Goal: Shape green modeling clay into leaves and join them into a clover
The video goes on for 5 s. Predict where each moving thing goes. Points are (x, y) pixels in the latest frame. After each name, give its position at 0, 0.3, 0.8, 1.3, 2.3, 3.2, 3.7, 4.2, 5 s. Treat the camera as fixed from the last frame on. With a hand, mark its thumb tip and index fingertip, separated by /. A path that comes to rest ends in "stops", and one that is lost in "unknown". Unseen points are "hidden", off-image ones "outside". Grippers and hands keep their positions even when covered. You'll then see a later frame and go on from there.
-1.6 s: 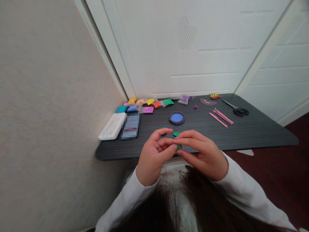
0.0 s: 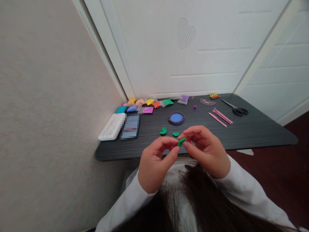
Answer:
green clay piece: (182, 142) (181, 142) (179, 140) (177, 139) (176, 139) (176, 139) stops
left hand: (179, 149)/(179, 144) (179, 148)/(179, 145) (178, 147)/(178, 141) (175, 146)/(176, 140) (173, 142)/(173, 139) (172, 144)/(173, 138) (172, 145)/(173, 139) (172, 146)/(174, 139) (172, 146)/(176, 142)
right hand: (184, 145)/(183, 135) (184, 145)/(182, 137) (183, 143)/(179, 139) stops

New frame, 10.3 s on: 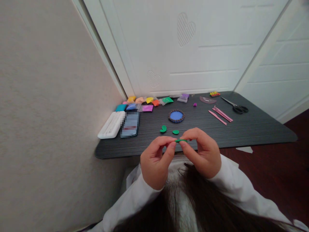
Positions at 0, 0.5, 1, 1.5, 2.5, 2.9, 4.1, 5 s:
left hand: (173, 145)/(175, 141) (174, 145)/(174, 138) (173, 143)/(174, 140) (171, 141)/(170, 137) (175, 151)/(175, 142) (175, 152)/(177, 143) (174, 147)/(177, 146) (174, 147)/(176, 145)
right hand: (183, 145)/(181, 142) (182, 144)/(180, 141) (181, 142)/(180, 142) (184, 143)/(180, 138) (186, 152)/(180, 146) (185, 154)/(181, 146) (182, 148)/(183, 143) (182, 147)/(184, 138)

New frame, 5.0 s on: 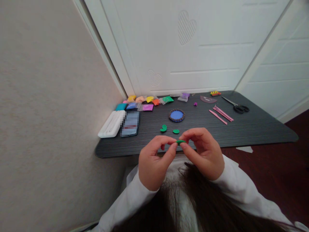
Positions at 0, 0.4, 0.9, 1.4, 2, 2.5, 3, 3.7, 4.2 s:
left hand: (174, 146)/(177, 145) (174, 146)/(177, 145) (175, 146)/(177, 144) (173, 142)/(174, 141) (175, 143)/(173, 139) (174, 143)/(175, 139) (175, 143)/(174, 139) (177, 145)/(178, 141) (177, 146)/(179, 143)
right hand: (183, 146)/(184, 138) (183, 147)/(184, 139) (183, 146)/(184, 139) (181, 147)/(180, 138) (182, 142)/(179, 139) (182, 143)/(179, 142) stops

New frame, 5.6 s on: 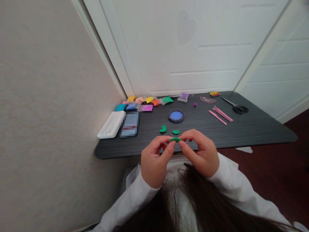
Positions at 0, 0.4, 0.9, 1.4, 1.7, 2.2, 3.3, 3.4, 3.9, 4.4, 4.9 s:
right hand: (182, 144)/(179, 142) (182, 144)/(178, 142) (183, 143)/(180, 140) (183, 140)/(180, 138) (183, 141)/(181, 142) (181, 142)/(180, 141) (180, 143)/(176, 138) (180, 143)/(177, 133) (180, 142)/(178, 135) (180, 143)/(177, 137) (179, 145)/(175, 137)

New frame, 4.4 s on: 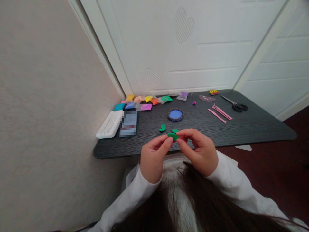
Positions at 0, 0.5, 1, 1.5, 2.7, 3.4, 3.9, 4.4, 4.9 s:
green clay piece: (173, 137) (172, 137) (173, 139) (174, 141) (176, 144) (176, 146) (176, 148) stops
left hand: (171, 139)/(171, 136) (171, 140)/(172, 138) (173, 141)/(174, 139) (171, 142)/(172, 142) (174, 144)/(175, 143) (175, 146)/(174, 149) (176, 148)/(178, 148) (178, 151)/(178, 150) (180, 152)/(178, 154)
right hand: (179, 142)/(176, 136) (178, 144)/(174, 136) (176, 146)/(172, 136) (177, 147)/(171, 137) (177, 147)/(170, 139) (176, 150)/(169, 142) (176, 152)/(168, 144) (176, 154)/(170, 146) (176, 155)/(170, 148)

